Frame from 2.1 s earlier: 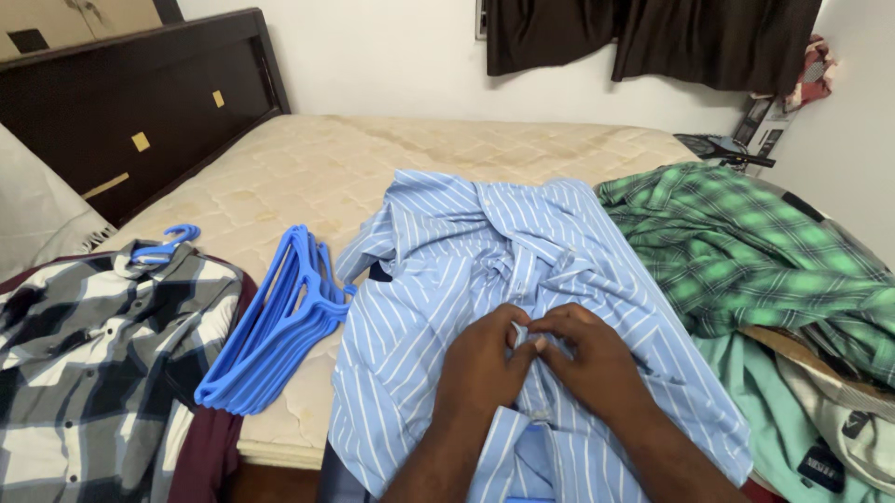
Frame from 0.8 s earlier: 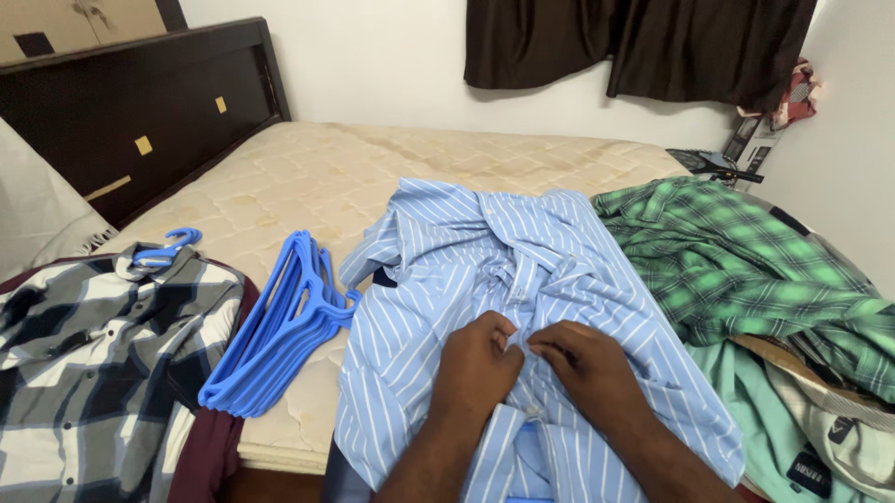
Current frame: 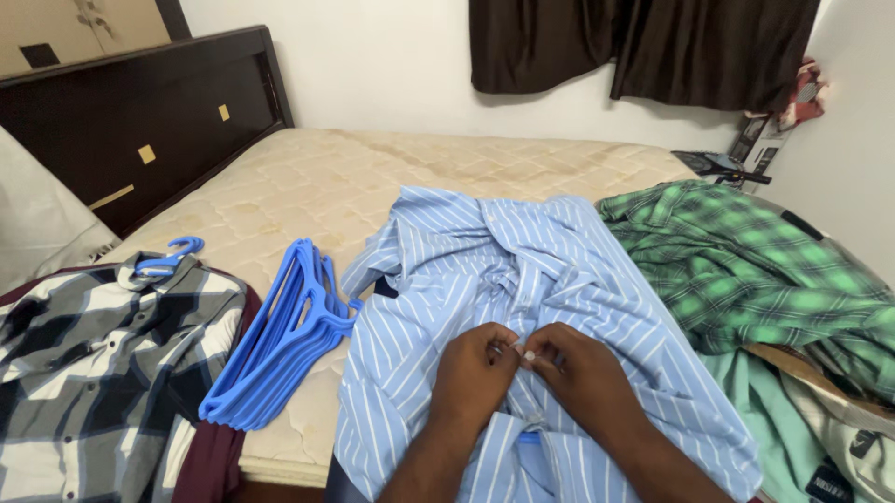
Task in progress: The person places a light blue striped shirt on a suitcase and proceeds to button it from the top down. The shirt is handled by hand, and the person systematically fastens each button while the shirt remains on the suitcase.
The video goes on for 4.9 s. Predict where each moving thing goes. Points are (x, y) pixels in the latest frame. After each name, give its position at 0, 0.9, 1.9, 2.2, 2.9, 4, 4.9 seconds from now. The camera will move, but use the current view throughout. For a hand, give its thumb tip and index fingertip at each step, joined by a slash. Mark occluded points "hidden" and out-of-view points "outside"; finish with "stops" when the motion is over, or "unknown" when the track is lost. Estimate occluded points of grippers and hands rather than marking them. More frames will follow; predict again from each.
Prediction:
left hand: (517, 349)/(513, 342) (527, 359)/(520, 348) (528, 363)/(519, 352) (526, 357)/(520, 351) (522, 361)/(522, 352) (523, 362)/(521, 360) (523, 373)/(510, 367)
right hand: (525, 362)/(531, 350) (529, 363)/(534, 357) (527, 364)/(531, 355) (529, 364)/(531, 359) (533, 366)/(534, 359) (532, 366)/(534, 364) (549, 342)/(549, 322)

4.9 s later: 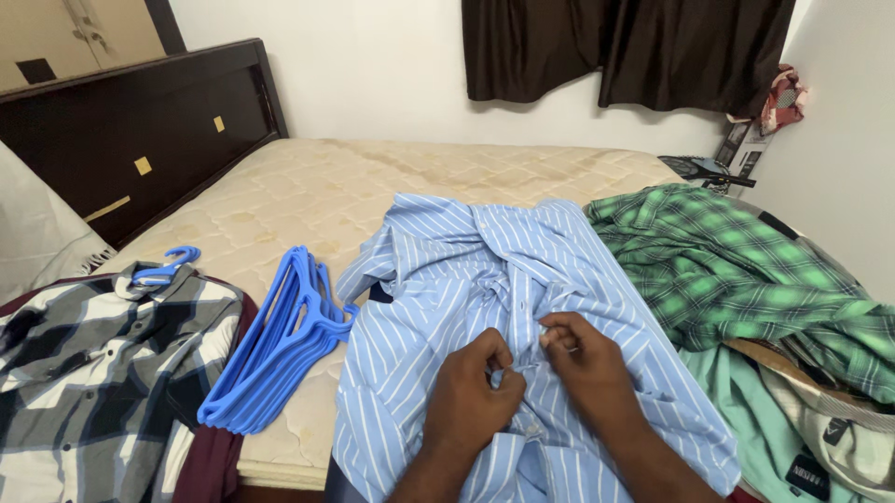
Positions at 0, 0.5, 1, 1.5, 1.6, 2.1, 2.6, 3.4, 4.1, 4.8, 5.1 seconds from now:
left hand: (514, 372)/(501, 366) (516, 367)/(511, 351) (520, 373)/(512, 369) (520, 333)/(513, 330) (530, 322)/(517, 306) (525, 339)/(507, 320) (507, 327)/(501, 324) (515, 332)/(510, 323) (516, 331)/(511, 318) (518, 336)/(516, 320) (520, 344)/(516, 323)
right hand: (539, 343)/(539, 323) (544, 352)/(544, 345) (561, 349)/(562, 326) (543, 345)/(543, 334) (544, 345)/(543, 333) (536, 337)/(536, 334) (526, 335)/(528, 322) (528, 339)/(529, 334) stops

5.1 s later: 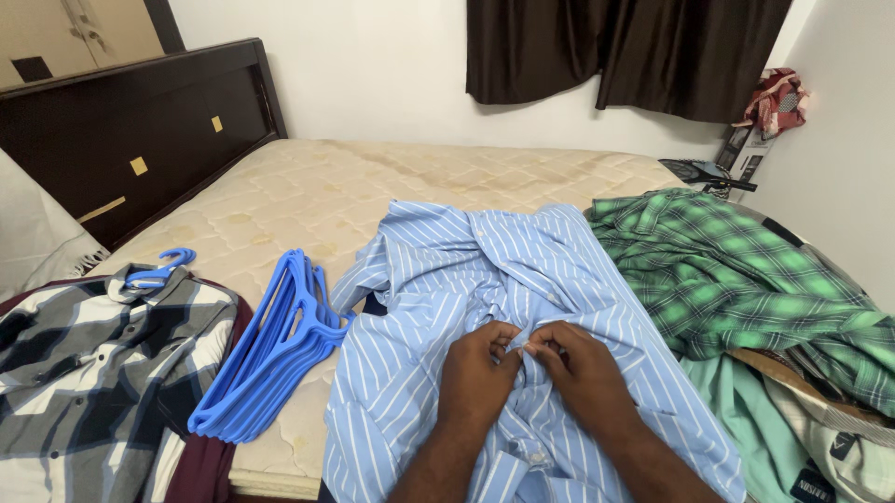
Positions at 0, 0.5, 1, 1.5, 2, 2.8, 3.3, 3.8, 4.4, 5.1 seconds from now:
left hand: (520, 354)/(516, 333) (522, 346)/(518, 334) (521, 344)/(520, 338) (527, 346)/(528, 340) (521, 344)/(524, 335) (531, 356)/(529, 348) (529, 354)/(524, 349) (531, 357)/(529, 354) (532, 364)/(531, 356) (531, 365)/(524, 359)
right hand: (530, 349)/(535, 346) (533, 346)/(538, 342) (529, 351)/(530, 322) (533, 346)/(536, 339) (534, 347)/(537, 341) (541, 343)/(538, 336) (539, 357)/(545, 342) (547, 357)/(546, 352) (547, 359)/(548, 354) (536, 366)/(541, 359)

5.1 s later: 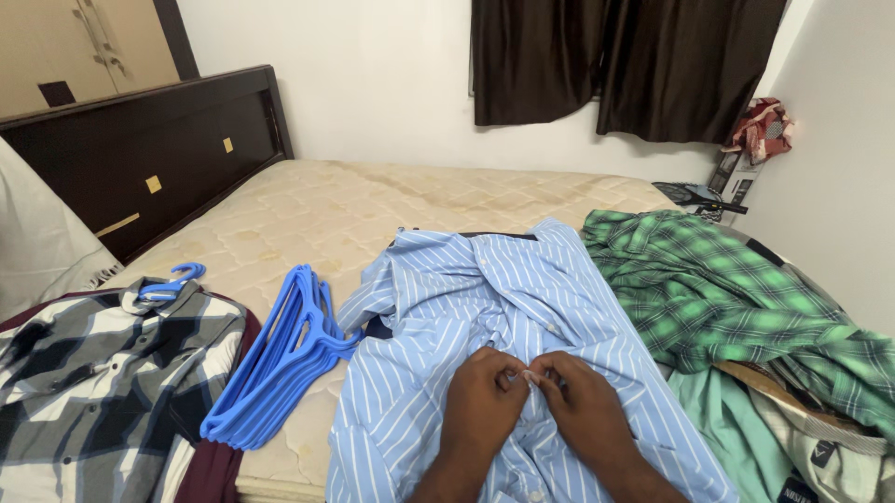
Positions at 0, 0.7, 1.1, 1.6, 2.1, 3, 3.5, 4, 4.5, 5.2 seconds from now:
left hand: (528, 377)/(521, 371) (525, 379)/(520, 370) (516, 388)/(506, 383) (522, 368)/(516, 364) (529, 346)/(498, 321) (498, 320)/(495, 320) (502, 323)/(496, 325) (503, 324)/(497, 320) (507, 325)/(502, 322) (507, 330)/(506, 327)
right hand: (533, 378)/(538, 372) (531, 386)/(536, 375) (548, 374)/(549, 357) (551, 369)/(554, 355) (550, 372)/(551, 334) (540, 329)/(541, 303) (527, 349)/(525, 337) (532, 338)/(530, 330) (517, 334)/(517, 327) (520, 331)/(523, 330)

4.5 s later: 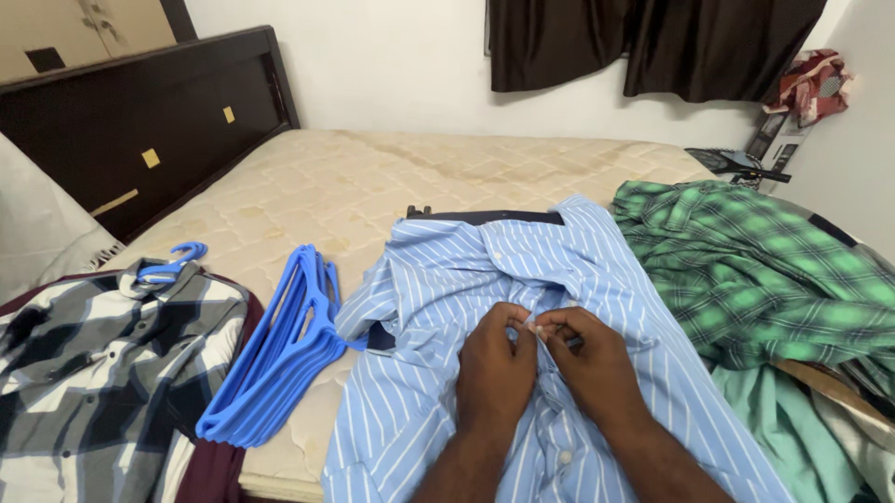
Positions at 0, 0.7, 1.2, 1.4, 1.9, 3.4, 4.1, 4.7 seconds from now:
left hand: (530, 325)/(523, 320) (530, 331)/(528, 326) (534, 334)/(530, 328) (534, 332)/(530, 325) (536, 338)/(530, 327) (535, 336)/(538, 333) (526, 337)/(529, 338) (531, 348)/(535, 334)
right hand: (540, 333)/(540, 324) (544, 330)/(547, 329) (545, 331)/(542, 328) (543, 334)/(542, 329) (545, 337)/(540, 311) (544, 344)/(548, 341) (537, 350)/(534, 339) (550, 352)/(546, 343)

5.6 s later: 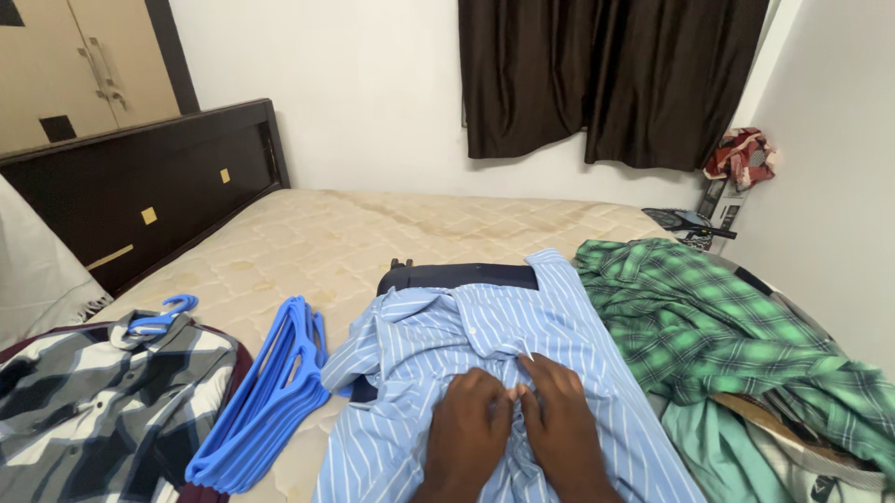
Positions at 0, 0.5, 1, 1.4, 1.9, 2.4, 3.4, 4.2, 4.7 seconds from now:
light blue striped shirt: (501, 397) (494, 383) (482, 382) (480, 383) (481, 380) (489, 393) (498, 385) (496, 396) (496, 394)
left hand: (514, 393)/(503, 398) (511, 363)/(500, 347) (466, 328)/(461, 334) (439, 329)/(440, 308) (465, 323)/(445, 316) (462, 334)/(452, 335) (445, 266)/(441, 257) (514, 346)/(496, 304) (487, 344)/(476, 327)
right hand: (523, 390)/(523, 356) (532, 395)/(522, 353) (513, 390)/(497, 354) (528, 315)/(531, 297) (524, 326)/(544, 296) (523, 348)/(525, 319) (538, 341)/(557, 303) (533, 344)/(551, 309) (532, 344)/(544, 312)

